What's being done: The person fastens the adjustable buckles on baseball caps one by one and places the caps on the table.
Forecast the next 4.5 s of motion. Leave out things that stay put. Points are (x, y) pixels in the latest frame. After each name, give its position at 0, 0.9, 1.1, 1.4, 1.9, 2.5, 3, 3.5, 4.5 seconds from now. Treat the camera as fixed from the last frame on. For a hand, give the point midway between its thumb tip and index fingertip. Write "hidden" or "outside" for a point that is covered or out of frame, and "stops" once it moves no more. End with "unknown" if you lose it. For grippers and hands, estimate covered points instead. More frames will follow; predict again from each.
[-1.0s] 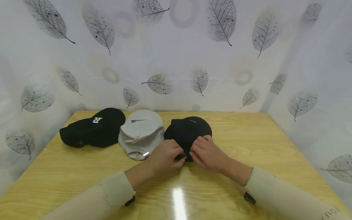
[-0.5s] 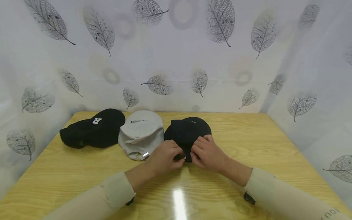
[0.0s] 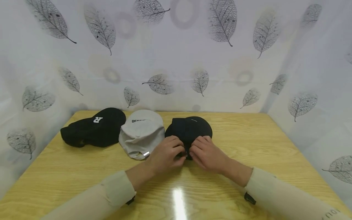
right hand: (190, 154) (190, 155) (190, 155) (191, 153) (193, 152) (196, 151) (192, 154) (197, 153) (185, 154)

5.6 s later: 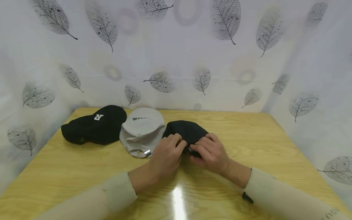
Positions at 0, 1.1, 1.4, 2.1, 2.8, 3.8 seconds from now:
black baseball cap with small logo: (186, 135) (187, 120) (186, 119) (188, 124) (186, 144) (189, 133)
left hand: (182, 147) (176, 126) (172, 136) (174, 134) (192, 134) (188, 135)
right hand: (189, 149) (196, 133) (206, 133) (211, 137) (201, 150) (197, 136)

